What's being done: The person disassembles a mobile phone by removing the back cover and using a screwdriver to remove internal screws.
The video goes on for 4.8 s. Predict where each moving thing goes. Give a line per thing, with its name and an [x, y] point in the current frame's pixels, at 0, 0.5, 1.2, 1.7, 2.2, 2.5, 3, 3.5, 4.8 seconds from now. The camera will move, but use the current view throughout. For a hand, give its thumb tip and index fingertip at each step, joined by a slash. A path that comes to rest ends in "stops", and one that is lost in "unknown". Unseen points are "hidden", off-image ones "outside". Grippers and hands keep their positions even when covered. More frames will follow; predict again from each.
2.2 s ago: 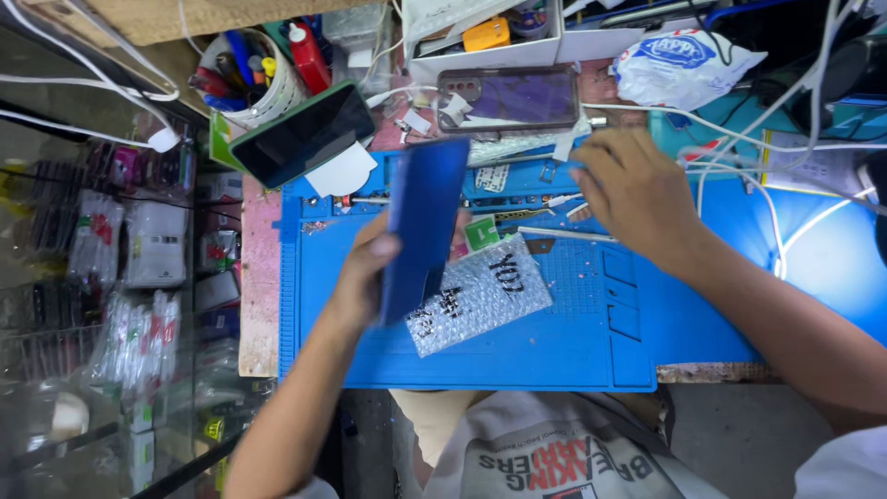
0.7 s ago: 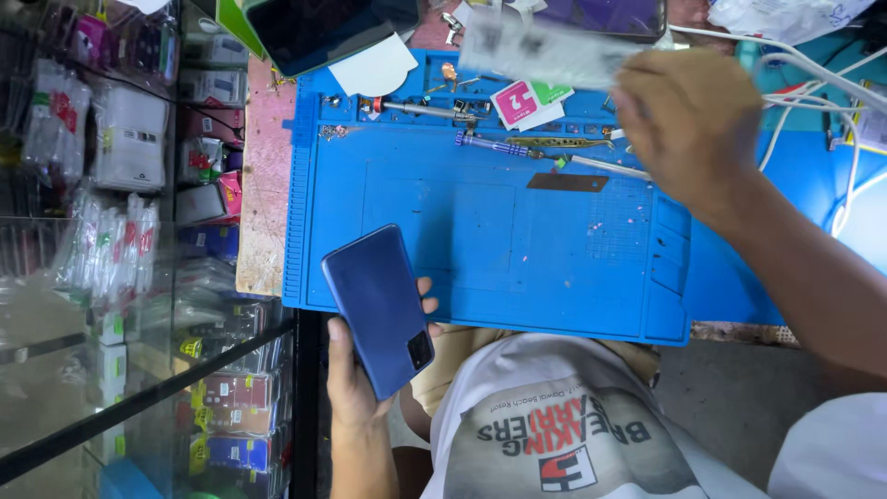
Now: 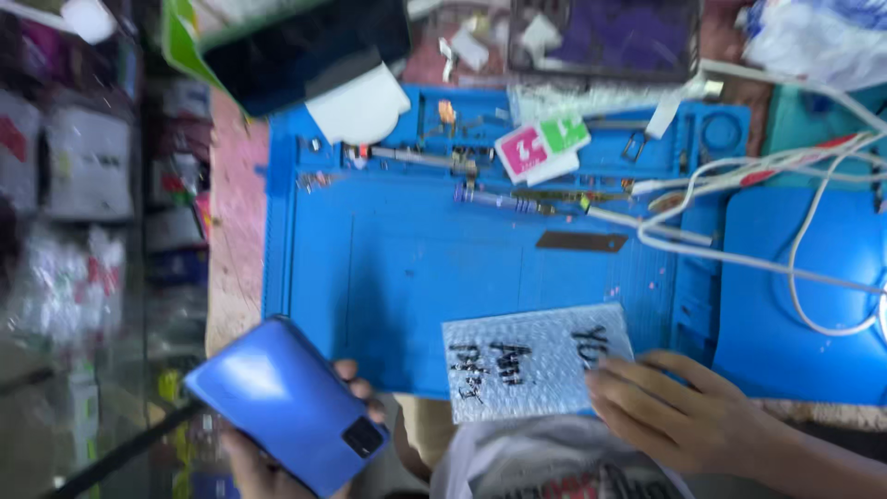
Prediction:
blue smartphone: [287, 406] [392, 365] [386, 356] [382, 355] [383, 357] [394, 374] [503, 356] [555, 350] [525, 363]
bubble wrap pouch with writing: [538, 362] [539, 382] stops
purple screwdriver: [496, 200] [494, 228] [550, 210] [544, 177] [533, 182] stops
flat dark metal blade: [582, 241] [582, 241] [582, 241] [582, 241] [570, 257] [560, 270] [538, 297] [569, 298] hidden
pink and green wipe packets: [542, 144] [542, 144] [542, 144] [538, 170] [529, 163] stops
silver rod tool: [644, 226] [613, 235] [575, 245] [600, 213] [629, 176] stops
left hand: [221, 436]/[292, 353] [332, 355]/[408, 307] [328, 346]/[401, 302] [323, 346]/[397, 299] [326, 344]/[402, 300] [352, 351]/[425, 310] [486, 364]/[480, 288] [524, 369]/[515, 292] [511, 321]/[510, 321]
right hand: [616, 436]/[608, 413] [535, 250]/[539, 234] [596, 259]/[605, 247] [582, 214]/[590, 187] [589, 253]/[593, 241] [549, 241]/[541, 203] [511, 321]/[494, 259] [552, 321]/[533, 270] [574, 171]/[580, 157]

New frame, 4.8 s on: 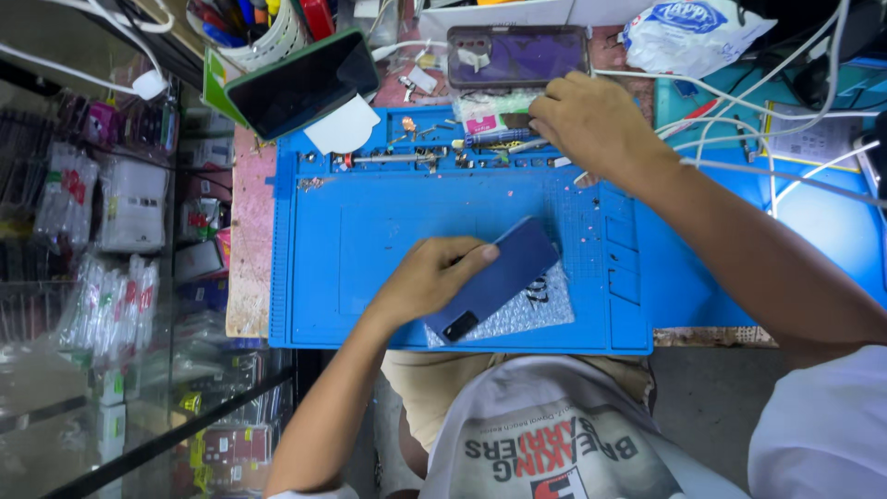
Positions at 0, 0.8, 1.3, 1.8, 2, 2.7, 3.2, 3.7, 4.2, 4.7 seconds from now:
blue smartphone: [496, 277] [482, 262] [485, 276] [500, 280] [509, 279] [508, 271] [508, 271] [501, 277] [491, 287] [490, 289]
metal craft knife: hidden hidden hidden hidden hidden hidden [564, 129] [591, 255] [599, 217] [608, 223]
flat dark metal blade: hidden [513, 121] [511, 120] [540, 123] stops
pink and green wipe packets: [496, 122] [496, 122] [496, 122] [496, 122] [496, 122] [495, 120] [510, 129] [530, 142] stops
left hand: [486, 252]/[489, 260] [467, 322]/[426, 261] [465, 330]/[428, 264] [473, 334]/[431, 272] [479, 334]/[431, 266] [566, 118]/[558, 122] [581, 214]/[570, 196] [507, 312]/[479, 252] [496, 327]/[471, 264] [497, 330]/[470, 268]
right hand: [535, 127]/[540, 116] [528, 158]/[537, 144] [539, 121]/[537, 113] [611, 261]/[613, 243] [608, 286]/[612, 273] [621, 280]/[627, 269] [663, 242]/[611, 234] [581, 265]/[571, 252] [560, 261]/[539, 244] [558, 252]/[535, 236]

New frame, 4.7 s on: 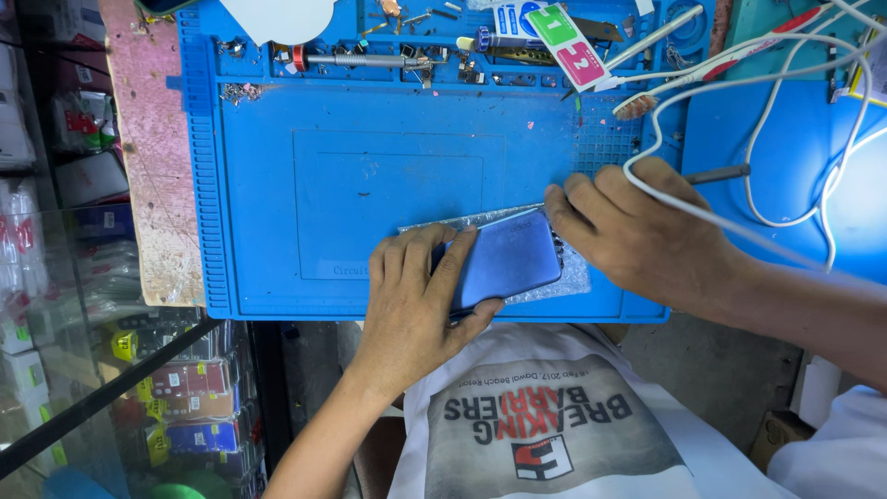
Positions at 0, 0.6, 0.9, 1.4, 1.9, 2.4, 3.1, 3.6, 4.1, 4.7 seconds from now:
blue smartphone: [493, 259] [495, 263] [497, 263] [499, 266] [500, 266] [501, 270] [502, 273] [501, 273] [498, 270] [488, 286]
metal craft knife: [665, 184] [633, 148] [625, 131] [660, 179] [643, 198] [651, 238] [655, 242] [655, 261] [609, 224] [603, 254]
left hand: [500, 309]/[469, 232] [501, 308]/[470, 236] [503, 308]/[470, 236] [508, 309]/[468, 232] [519, 306]/[460, 238] [535, 305]/[454, 253] [536, 308]/[455, 257] [536, 309]/[455, 258] [531, 301]/[448, 255] [492, 330]/[464, 240]
right hand: [587, 216]/[559, 193] [578, 219]/[554, 205] [567, 213]/[549, 205] [574, 230]/[559, 208] [575, 234]/[570, 214] [570, 258]/[551, 224] [569, 254]/[553, 220] [574, 258]/[563, 222] [551, 233]/[543, 219] [547, 320]/[568, 253]

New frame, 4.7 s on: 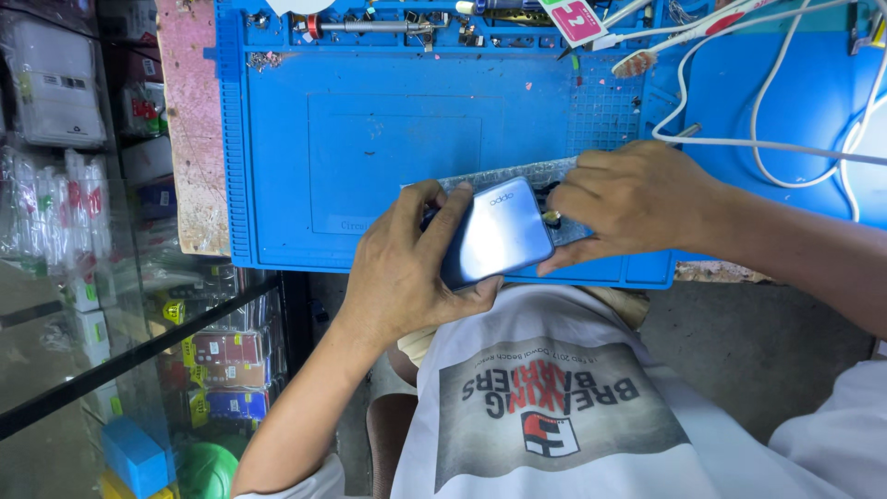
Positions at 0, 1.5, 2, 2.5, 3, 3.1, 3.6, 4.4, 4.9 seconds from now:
blue smartphone: [488, 236] [493, 147] [497, 130] [502, 128] [510, 124] [513, 129] [494, 131] [475, 153] [449, 136]
phone back cover: hidden hidden hidden hidden hidden hidden [516, 182] [505, 196] [454, 189]
metal craft knife: [603, 208] [773, 86] [776, 122] [709, 139] [689, 141] [682, 148] [650, 177] [632, 184] [645, 147]
left hand: [491, 280]/[464, 188] [519, 174]/[563, 140] [519, 168]/[560, 127] [515, 177]/[562, 127] [525, 163]/[539, 135] [533, 173]/[538, 146] [505, 185]/[521, 148] [470, 225]/[510, 170] [409, 221]/[427, 140]
right hand: [547, 274]/[569, 209] [601, 161]/[620, 141] [595, 163]/[608, 124] [581, 164]/[598, 154] [569, 168]/[577, 136] [566, 170]/[573, 141] [548, 190]/[553, 161] [542, 200]/[548, 177] [583, 163]/[578, 145]

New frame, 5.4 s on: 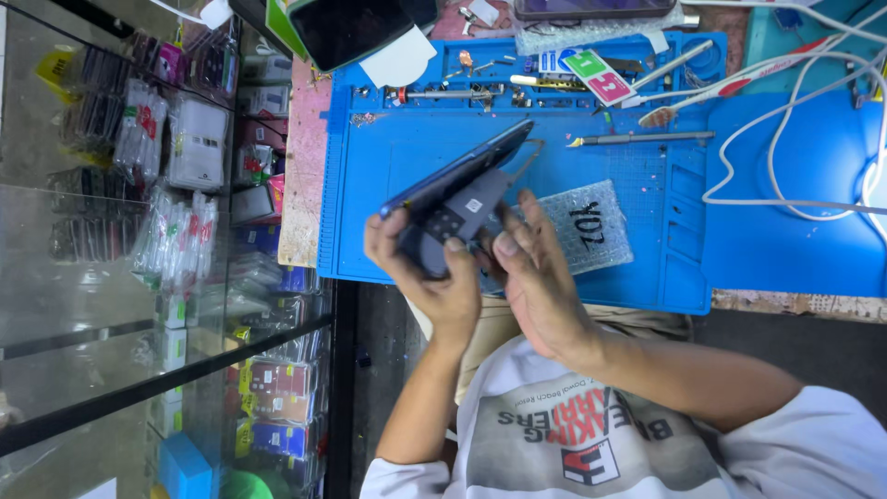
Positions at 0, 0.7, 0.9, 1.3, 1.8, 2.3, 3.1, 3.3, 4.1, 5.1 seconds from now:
blue smartphone: [455, 172] [476, 208] [470, 213] [467, 228] [452, 251] [431, 264] [339, 285] [375, 278] [575, 247] [579, 226]
phone back cover: [462, 218] [503, 227] [499, 226] [499, 218] [504, 234] [514, 231] [381, 152] [384, 176] [384, 176] [360, 170]
left hand: [456, 243]/[408, 219] [515, 260]/[450, 189] [504, 262]/[447, 188] [489, 261]/[467, 201] [446, 287]/[457, 211] [423, 307]/[435, 226] [281, 292]/[350, 244] [318, 274]/[389, 238] [559, 225]/[561, 207] [312, 181]/[311, 177]
right hand: [500, 241]/[505, 192] [510, 251]/[478, 183] [506, 255]/[474, 201] [515, 244]/[482, 203] [534, 253]/[488, 224] [557, 246]/[539, 233] [403, 167]/[392, 123] [453, 178]/[427, 135] [682, 119]/[669, 99] [450, 94]/[449, 78]

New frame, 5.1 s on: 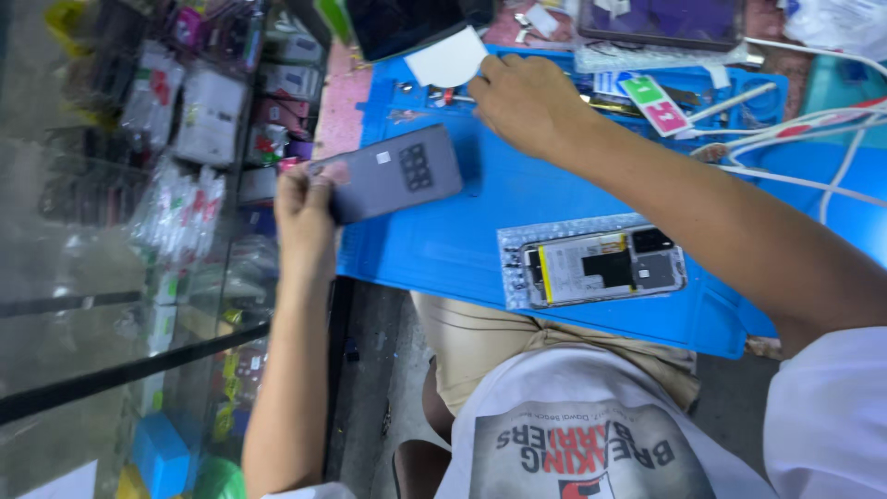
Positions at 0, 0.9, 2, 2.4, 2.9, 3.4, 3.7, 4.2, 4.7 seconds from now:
blue smartphone: [603, 266] [603, 266] [575, 264] [575, 261] [566, 270] [565, 273] [565, 276] [563, 274] [577, 267]
phone back cover: [384, 175] [405, 184] [389, 200] stops
silver screwdriver with red cap: hidden [660, 153] [626, 178] [609, 191] [713, 208] [697, 212] [690, 224] [664, 225] [718, 210]
left hand: [332, 178]/[331, 174] [364, 222]/[342, 200] [535, 307]/[496, 228] [531, 311]/[501, 222] [512, 320]/[486, 244] [511, 322]/[484, 247] [510, 323]/[483, 248] [511, 323]/[486, 246] [573, 305]/[558, 229]
right hand: [489, 115]/[490, 99] [658, 153]/[681, 121] unknown

